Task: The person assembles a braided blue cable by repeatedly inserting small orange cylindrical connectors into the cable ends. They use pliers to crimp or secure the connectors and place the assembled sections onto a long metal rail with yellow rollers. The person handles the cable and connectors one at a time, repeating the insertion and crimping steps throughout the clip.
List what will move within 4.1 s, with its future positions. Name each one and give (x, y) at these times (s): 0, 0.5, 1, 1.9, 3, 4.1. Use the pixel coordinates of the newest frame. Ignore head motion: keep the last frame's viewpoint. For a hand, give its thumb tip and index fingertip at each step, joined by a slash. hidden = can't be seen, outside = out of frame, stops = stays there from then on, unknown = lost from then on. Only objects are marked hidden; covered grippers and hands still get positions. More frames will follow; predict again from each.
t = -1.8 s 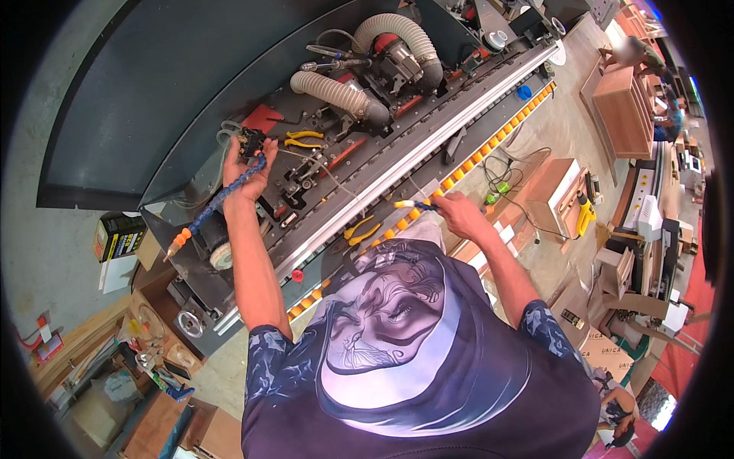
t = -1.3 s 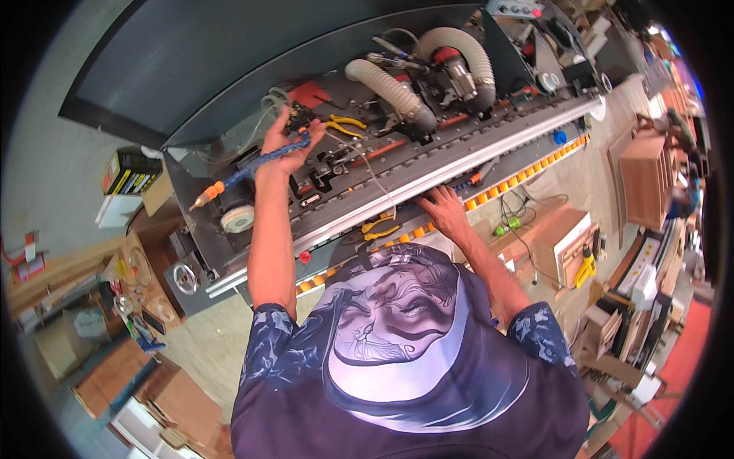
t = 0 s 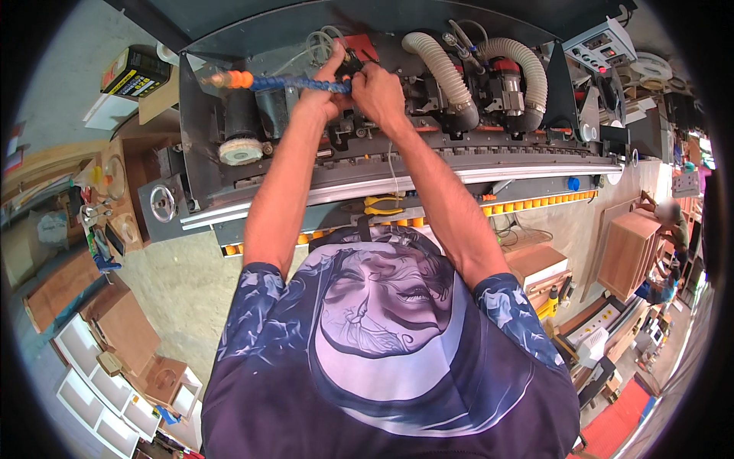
blue segmented hose with orange nozzle and valve block: (292, 81) (312, 96) (313, 94) (294, 84) (300, 83) (301, 87)
left hand: (340, 47)/(350, 61) (350, 58)/(353, 62) (352, 58)/(355, 64) (338, 47)/(345, 63) stops
right hand: (358, 74)/(363, 77) (363, 86)/(366, 90) (365, 88)/(369, 94) (363, 80)/(363, 85) (362, 77)/(364, 83) (359, 74)/(362, 81)

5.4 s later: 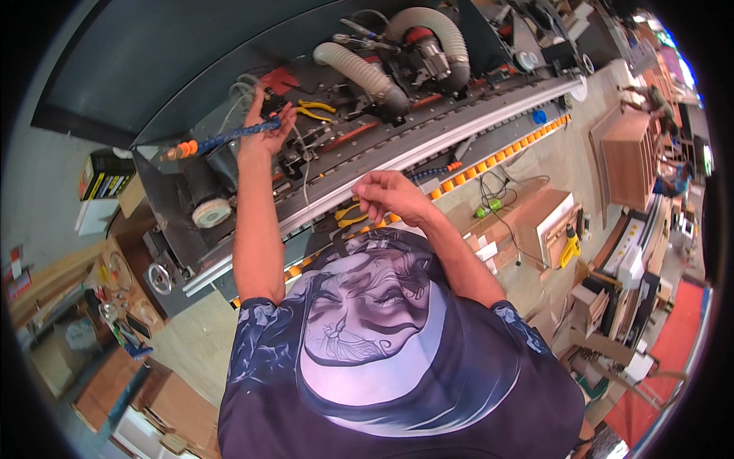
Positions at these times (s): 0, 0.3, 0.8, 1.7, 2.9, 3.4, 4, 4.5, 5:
blue segmented hose with orange nozzle and valve block: (233, 134) (241, 141) (246, 136) (264, 157) (282, 151) (278, 163) stops
thin clear plastic tube: (306, 166) (302, 169) (305, 166) (312, 181) (346, 162) (362, 154) (371, 150) (366, 152) (355, 145)
left hand: (259, 87)/(270, 112) (263, 95)/(274, 115) (263, 93)/(279, 114) (274, 106)/(275, 110) (280, 103)/(281, 110) (278, 121)/(268, 124) (371, 152)/(364, 135) (360, 155)/(358, 151) (353, 151)/(351, 147)
right hand: (360, 191)/(357, 195) (417, 204)/(416, 200) (401, 196)/(393, 181) (324, 215)/(333, 208) (383, 181)/(390, 180) (393, 171)/(400, 172) (394, 155)/(396, 154) (380, 155)/(390, 156) (370, 146)/(378, 143)

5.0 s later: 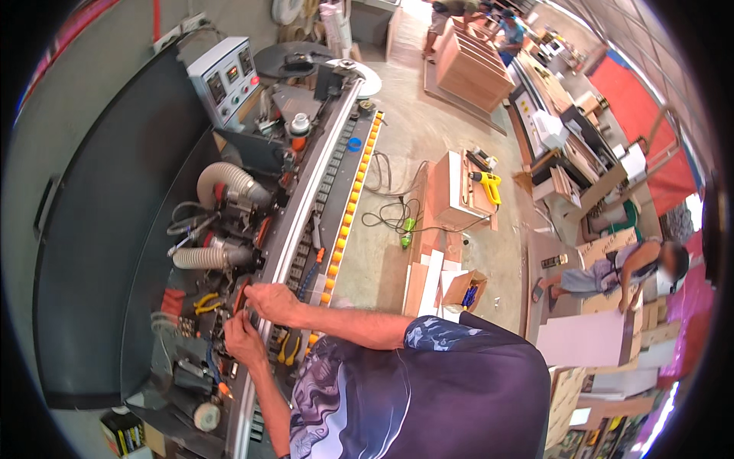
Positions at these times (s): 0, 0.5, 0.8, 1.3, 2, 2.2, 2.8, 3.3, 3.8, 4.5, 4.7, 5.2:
right hand: (251, 302)/(254, 295) (252, 313)/(250, 303) (251, 314)/(249, 300) (253, 321)/(253, 308) (244, 317)/(247, 305) (244, 314)/(246, 303) (243, 313)/(249, 305) (239, 309)/(245, 300) (250, 314)/(251, 308) (250, 309)/(250, 301) (250, 308)/(251, 300) (264, 315)/(267, 311)

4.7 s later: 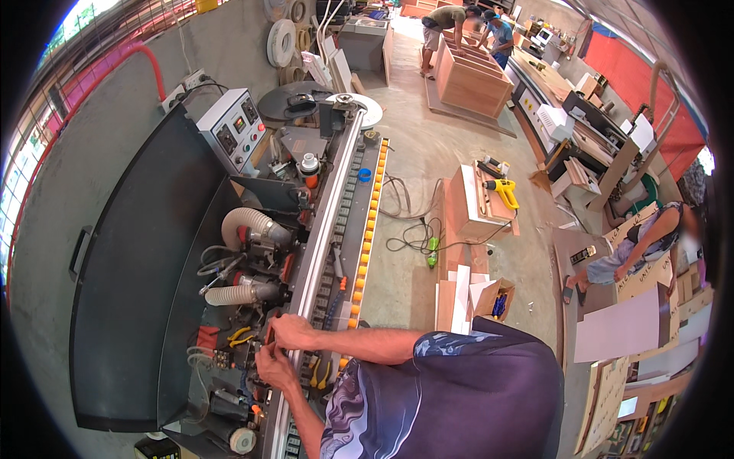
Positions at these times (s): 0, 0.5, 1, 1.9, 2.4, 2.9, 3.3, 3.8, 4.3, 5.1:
blue segmented hose with white-taped orange connector: (331, 312) (331, 312) (331, 312) (331, 312) (331, 312) (331, 312) (330, 314) (336, 316) (326, 320) (328, 329)
thin clear plastic tube: (268, 337) (280, 348) (293, 359) (280, 350) (276, 352) (275, 356) (272, 359) (276, 357) stops
left hand: (277, 346)/(273, 348) (279, 354)/(263, 347) (283, 359)/(289, 354) (279, 356)/(278, 356) (277, 355)/(273, 353) (277, 361)/(277, 357) (278, 363)/(275, 360) (281, 361)/(278, 357) (283, 358)/(278, 354) (286, 356)/(283, 355)
right hand: (280, 336)/(281, 330) (294, 341)/(296, 338) (300, 352)/(307, 353) (295, 359)/(293, 348) (285, 354)/(289, 347) (340, 328)/(340, 324) (336, 329)/(327, 328) (342, 321)/(335, 319) (333, 315)/(325, 316) (333, 329)/(324, 328)

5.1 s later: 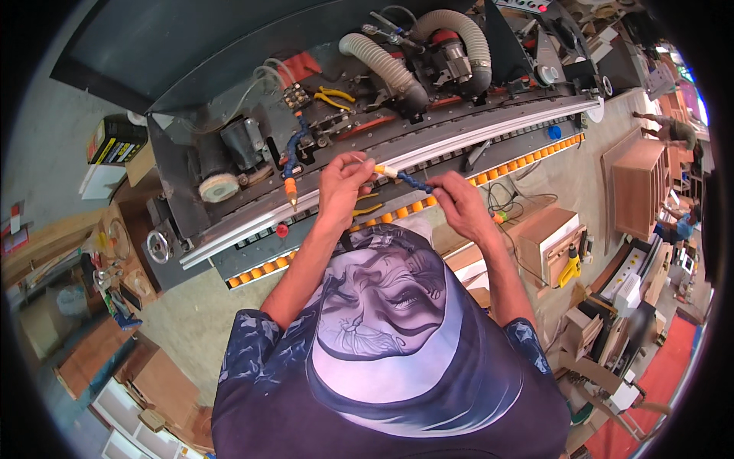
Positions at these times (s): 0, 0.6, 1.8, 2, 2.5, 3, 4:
blue segmented hose with white-taped orange connector: (439, 193) (407, 193) (410, 197) (414, 202) (416, 200) (411, 191) (372, 182)
thin clear plastic tube: (354, 158) (352, 144) (345, 138) (344, 137) (343, 136) (341, 133) hidden
left hand: (369, 164)/(362, 157) (351, 146)/(356, 146) (344, 143)/(353, 143) (351, 143)/(358, 143) (353, 143)/(359, 142) (342, 134)/(353, 136) (321, 128)/(329, 129)
right hand: (436, 195)/(430, 185) (411, 191)/(413, 184) (399, 194)/(403, 188) (401, 195)/(398, 192) (396, 187)/(397, 186) (385, 180)/(390, 181) (362, 165)/(369, 164)

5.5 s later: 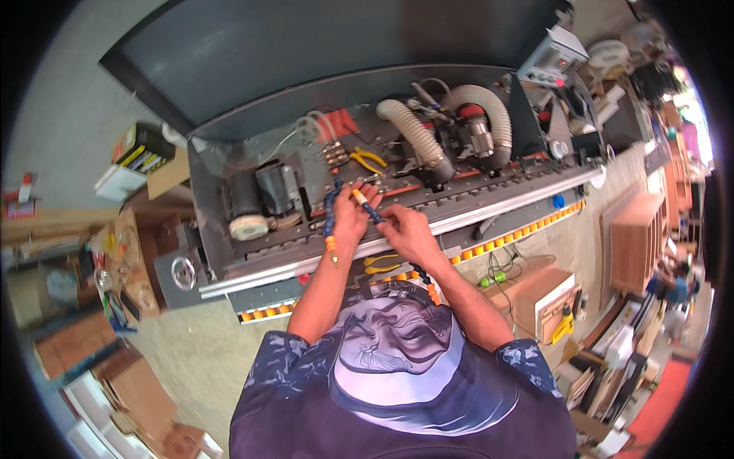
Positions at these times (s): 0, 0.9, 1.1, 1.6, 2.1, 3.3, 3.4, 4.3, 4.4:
blue segmented hose with orange nozzle and valve block: (330, 203) (330, 203) (330, 203) (337, 203) (340, 204) (327, 187) stops
blue segmented hose with white-taped orange connector: (395, 239) (403, 231) (403, 235) (403, 231) (402, 231) (383, 207) (383, 207) (393, 190) (399, 188)
left hand: (347, 183)/(360, 184) (339, 242)/(341, 228) (316, 222)/(314, 210) (351, 173)/(320, 155) (354, 173)/(330, 149) (339, 151)/(338, 148) stops
right hand: (381, 226)/(384, 217) (388, 217)/(391, 207) (388, 222)/(390, 213) (388, 218)/(389, 209) (386, 214)/(388, 205) (368, 187)/(371, 178) (369, 187)/(372, 180) (373, 180)/(386, 173) (376, 176)/(388, 169)

